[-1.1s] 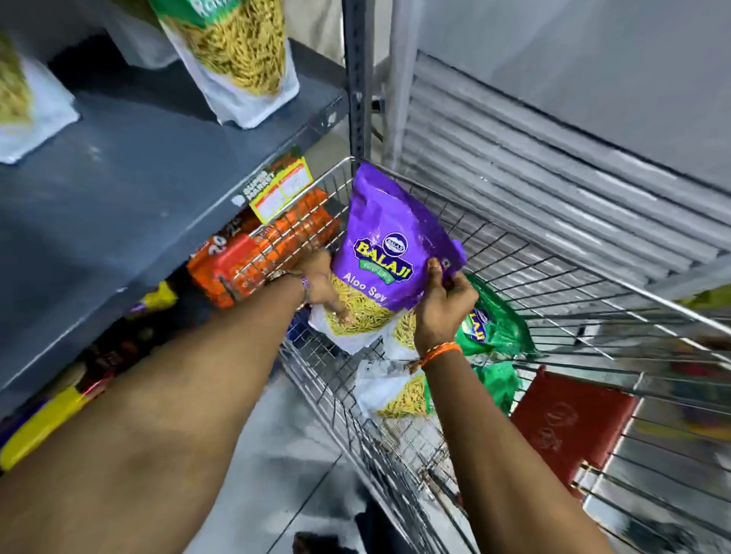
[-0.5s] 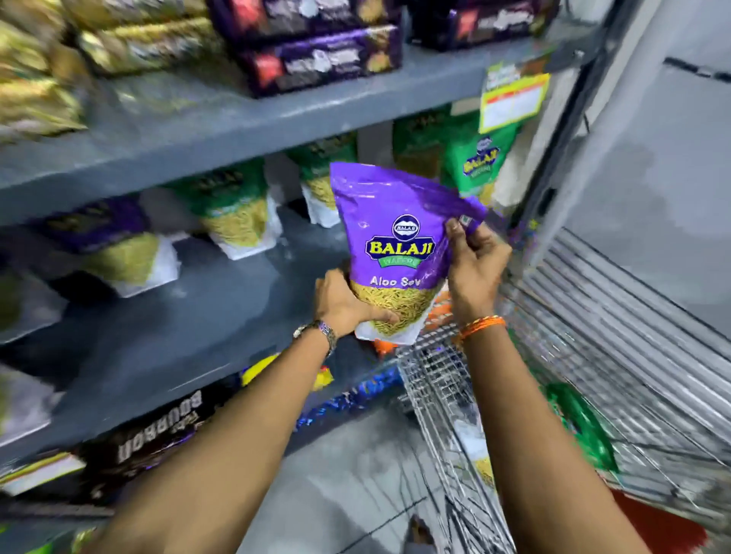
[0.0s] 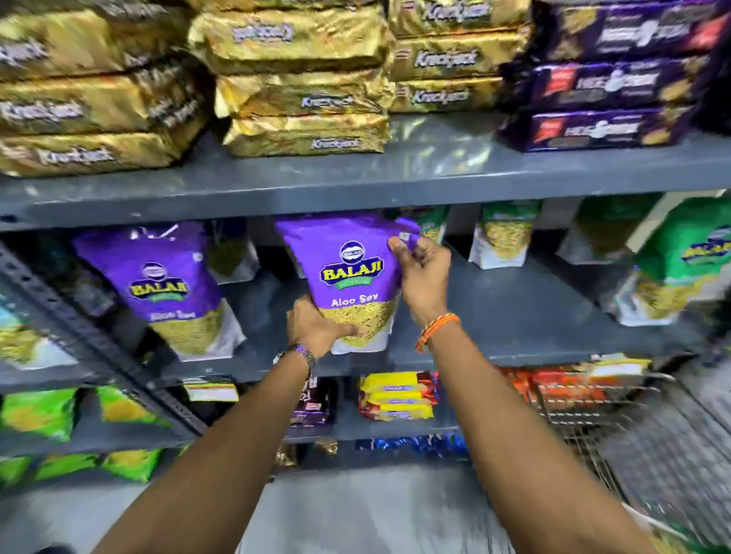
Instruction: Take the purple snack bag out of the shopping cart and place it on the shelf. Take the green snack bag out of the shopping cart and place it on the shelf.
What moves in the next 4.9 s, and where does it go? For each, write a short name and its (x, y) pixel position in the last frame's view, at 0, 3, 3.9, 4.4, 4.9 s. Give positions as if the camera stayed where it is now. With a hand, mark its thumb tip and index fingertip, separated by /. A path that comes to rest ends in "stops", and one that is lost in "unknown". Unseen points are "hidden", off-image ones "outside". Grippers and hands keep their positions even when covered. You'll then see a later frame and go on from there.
green Balaji Ratlami Sev bag: hidden (713, 419) (567, 256) (571, 261) (571, 261)
left hand: (360, 332)/(332, 314) (625, 445)/(622, 398) (549, 315)/(528, 271) (603, 386)/(559, 325) outside/(635, 522)
right hand: (383, 246)/(387, 253) outside (610, 232)/(620, 238) outside outside

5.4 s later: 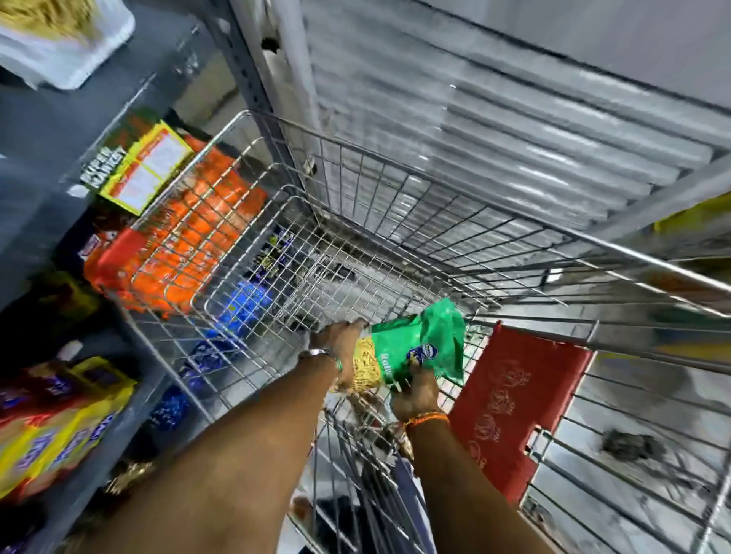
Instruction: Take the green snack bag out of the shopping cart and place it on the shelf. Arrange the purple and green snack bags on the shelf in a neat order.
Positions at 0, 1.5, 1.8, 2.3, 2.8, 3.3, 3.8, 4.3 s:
green Balaji Ratlami Sev bag: (402, 351) outside outside outside outside stops
left hand: (374, 375)/(360, 323) outside outside unknown

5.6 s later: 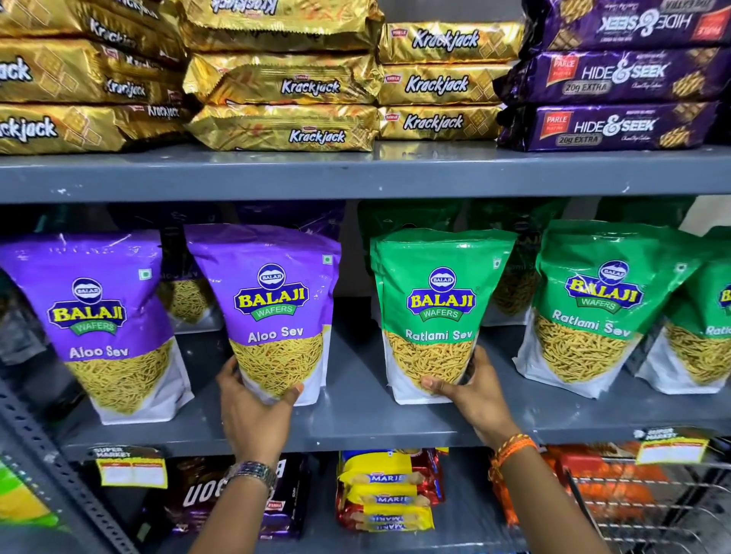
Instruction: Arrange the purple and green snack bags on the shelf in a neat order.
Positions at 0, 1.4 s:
purple Balaji Aloo Sev bag: (272, 311) (298, 319)
green Balaji Ratlami Sev bag: (437, 311) (416, 315)
left hand: (301, 387)/(239, 361) (542, 381)/(534, 348)
right hand: (422, 384)/(447, 350) (588, 381)/(583, 347)

